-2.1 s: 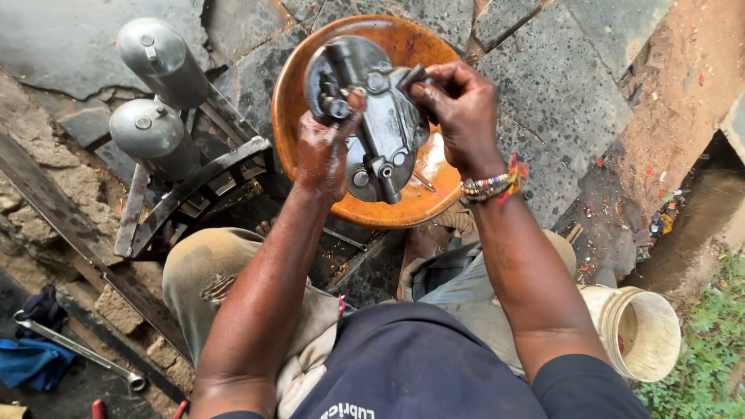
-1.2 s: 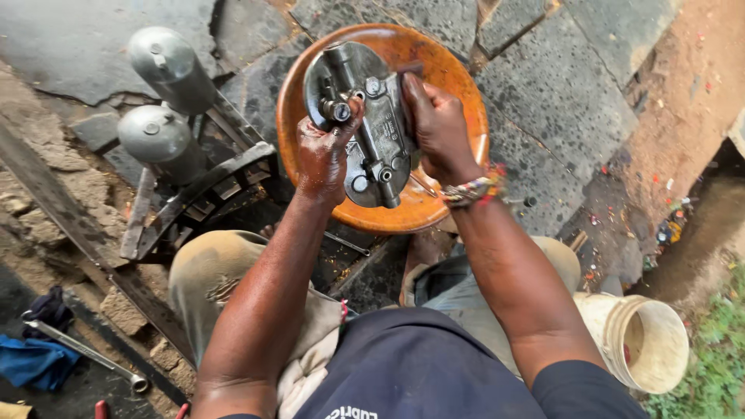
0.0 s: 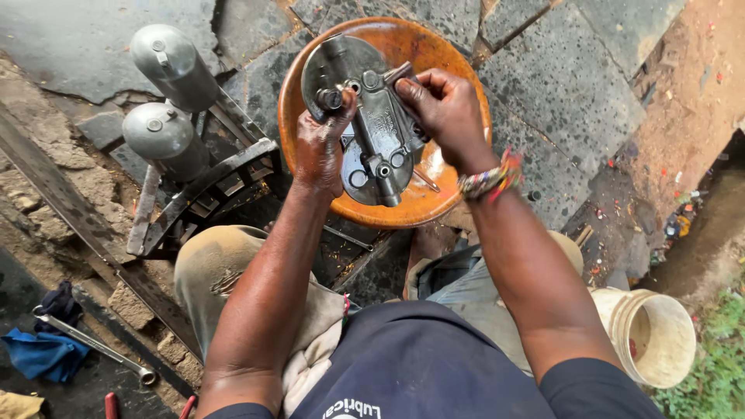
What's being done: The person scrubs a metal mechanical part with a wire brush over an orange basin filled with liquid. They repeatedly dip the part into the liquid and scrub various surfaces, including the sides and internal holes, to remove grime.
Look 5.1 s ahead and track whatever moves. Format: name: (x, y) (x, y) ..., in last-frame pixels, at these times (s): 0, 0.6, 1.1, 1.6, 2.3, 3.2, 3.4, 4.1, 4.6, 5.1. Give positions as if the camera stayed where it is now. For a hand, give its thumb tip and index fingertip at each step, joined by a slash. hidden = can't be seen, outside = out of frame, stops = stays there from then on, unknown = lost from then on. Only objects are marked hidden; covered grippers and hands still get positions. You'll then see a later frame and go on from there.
grey metal twin filter head: (362, 120) (358, 117) (365, 119) (370, 121) (367, 117) (432, 134) (425, 130) (414, 127) (411, 120) (413, 117)
small dark piece of sandpaper: (400, 79) (406, 127) (411, 103) (413, 94) (411, 117) (477, 93) (470, 97) (452, 101) (456, 95) (459, 89)
left hand: (350, 104)/(350, 96) (349, 107)/(345, 100) (359, 116)/(349, 100) (362, 110)/(358, 102) (359, 114)/(356, 103) (397, 146)/(414, 132) (398, 148)/(410, 129) (396, 150)/(406, 127) (378, 140)/(388, 125) (377, 135)/(391, 121)
right hand: (401, 90)/(403, 93) (402, 117)/(416, 103) (408, 104)/(398, 100) (411, 100)/(404, 117) (413, 111)/(410, 102) (467, 100)/(489, 79) (462, 107)/(470, 95) (455, 120)/(438, 113) (436, 124)/(422, 119) (442, 113)/(428, 102)

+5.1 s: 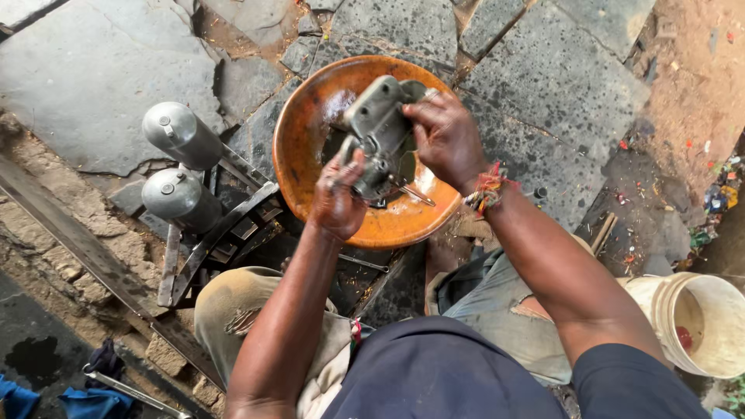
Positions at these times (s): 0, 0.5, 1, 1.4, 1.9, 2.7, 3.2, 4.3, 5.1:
grey metal twin filter head: (384, 136) (387, 138) (406, 196) (376, 140) (380, 152) (374, 139) (381, 146) (384, 150) (392, 144)
small dark piece of sandpaper: (421, 103) (423, 97) hidden hidden hidden (392, 98) (399, 109) hidden hidden
left hand: (353, 159)/(365, 143) (359, 159)/(368, 137) (382, 177)/(383, 151) (383, 170)/(374, 132) (383, 176)/(376, 137) (368, 173)/(366, 136) (376, 176)/(372, 140) (379, 176)/(376, 149) (391, 175)/(376, 144)
right hand: (412, 127)/(397, 120) (429, 99)/(422, 88) (390, 145)/(382, 135) (388, 151)/(371, 140) (402, 133)/(377, 129) (405, 114)/(388, 107) (408, 120)/(384, 104) (410, 112)/(394, 97) (421, 121)/(411, 114)

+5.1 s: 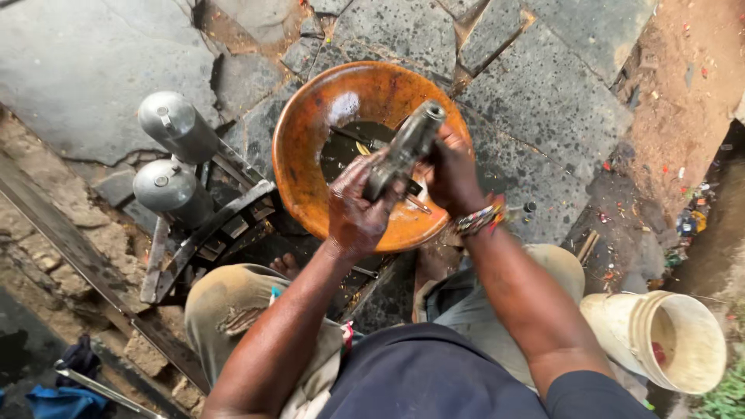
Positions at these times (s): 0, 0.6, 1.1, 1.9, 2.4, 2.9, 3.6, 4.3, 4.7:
grey metal twin filter head: (404, 151) (375, 166) (385, 171) (382, 171) (388, 174) (378, 171) (384, 177) (385, 180) (390, 177)
left hand: (400, 182)/(388, 150) (380, 178)/(386, 142) (385, 184)/(388, 142) (389, 184)/(386, 141) (395, 192)/(393, 145) (385, 188)/(382, 138) (391, 192)/(387, 143) (394, 194)/(394, 153) (388, 192)/(389, 142)
right hand: (429, 132)/(420, 125) (406, 163)/(385, 147) (411, 149)/(397, 136) (400, 152)/(384, 141) (411, 157)/(397, 146) (400, 168)/(386, 160) (407, 170)/(388, 161) (404, 173)/(389, 166) (411, 148)/(397, 142)

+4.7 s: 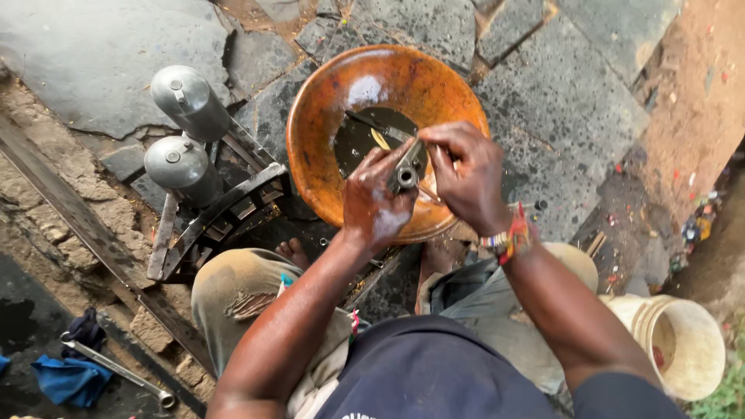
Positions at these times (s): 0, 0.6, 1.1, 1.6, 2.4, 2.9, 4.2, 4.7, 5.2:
grey metal twin filter head: (409, 166) (404, 165) (402, 170) (403, 162) (393, 154) (388, 150) (397, 158) (371, 129) (339, 124)
small dark piece of sandpaper: hidden hidden hidden (425, 152) (414, 150) (426, 146) (467, 149) (435, 132) hidden
left hand: (405, 181)/(410, 130) (402, 179)/(406, 131) (407, 186)/(409, 140) (415, 177)/(411, 141) (410, 175)/(402, 143) (394, 170)/(384, 140) (359, 144)/(355, 128) (315, 122)/(335, 111) (272, 128)/(295, 109)
right hand: (432, 137)/(418, 130) (426, 138)/(413, 129) (427, 164)/(414, 155) (428, 152)/(423, 140) (433, 168)/(422, 159) (438, 155)/(431, 146) (471, 138)/(470, 133) (446, 119)/(440, 120) (394, 158)/(394, 138)

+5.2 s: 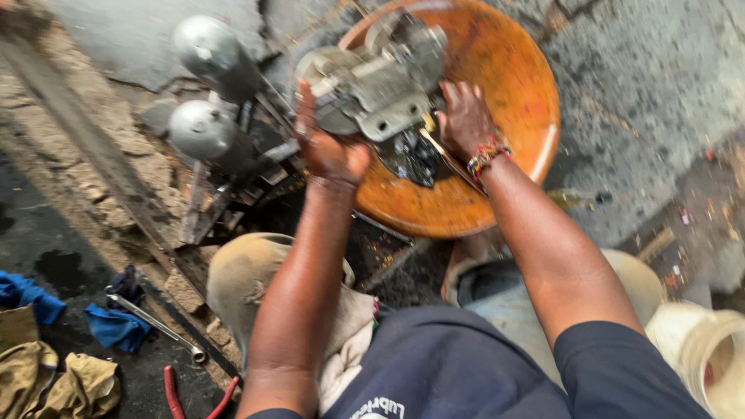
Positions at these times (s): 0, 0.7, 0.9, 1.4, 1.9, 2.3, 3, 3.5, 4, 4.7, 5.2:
grey metal twin filter head: (375, 79) (393, 92) (393, 106) (393, 106) (384, 100) (377, 98) (379, 107) (378, 106) (372, 95) (382, 106) (401, 99)
dark long-handled paintbrush: hidden (456, 113) (454, 123) (444, 106) (467, 99) (467, 104) (467, 99) (448, 107) (463, 112) (445, 112) (427, 147)
left hand: (297, 85)/(326, 58) (342, 105)/(356, 84) (349, 105)/(361, 87) (352, 109)/(362, 100) (350, 108)/(353, 100) (352, 106)/(349, 99) (349, 108)/(350, 96) (340, 114)/(347, 105) (327, 103)/(337, 90) (346, 111)/(351, 103) (370, 102)/(375, 92)
right hand: (440, 113)/(442, 88) (413, 130)/(409, 113) (430, 117)/(414, 107) (438, 102)/(431, 87) (455, 95)/(448, 85) (449, 116)/(445, 108) (455, 97)/(453, 84) (437, 104)/(434, 93) (454, 114)/(453, 107) (444, 112)/(437, 107) (402, 133)/(398, 120)

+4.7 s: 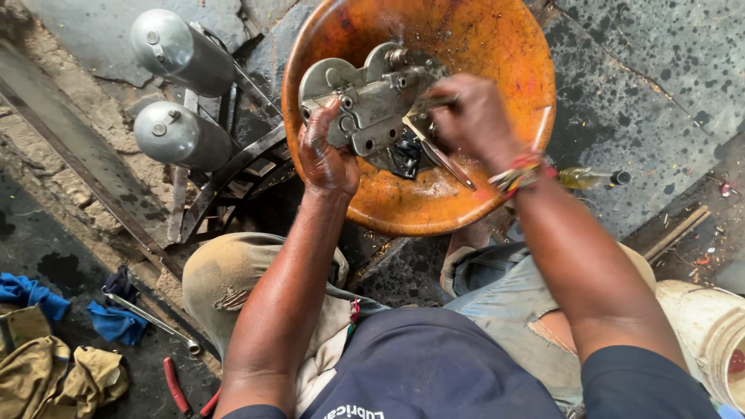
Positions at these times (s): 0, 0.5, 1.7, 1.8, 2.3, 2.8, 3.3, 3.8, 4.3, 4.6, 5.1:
grey metal twin filter head: (363, 101) (381, 95) (350, 89) (353, 90) (369, 98) (333, 87) (329, 92) (351, 101) (365, 104) (388, 92) (423, 96)
dark long-handled paintbrush: (435, 102) (410, 147) (490, 65) (488, 72) (466, 111) (413, 50) stops
toothbrush-style scrub brush: (435, 150) (435, 150) (435, 150) (435, 150) (435, 150) (435, 150) (400, 134) (251, 208) stops
left hand: (323, 109)/(330, 99) (345, 100)/(353, 88) (368, 131)/(361, 92) (373, 131)/(364, 94) (383, 126)/(373, 99) (352, 92)/(333, 90) (350, 100)/(334, 100) (363, 115)/(350, 103) (387, 117)/(355, 88) (418, 144)/(377, 81) (375, 108)/(359, 87)
right hand: (434, 103)/(426, 98) (381, 133)/(376, 120) (434, 97)/(432, 79) (427, 108)/(422, 92) (412, 107)/(395, 104) (451, 79)/(464, 60) (422, 95)/(420, 106) (352, 79)/(345, 96) (386, 131)/(390, 76) (423, 114)/(427, 68) (469, 105)/(466, 54)

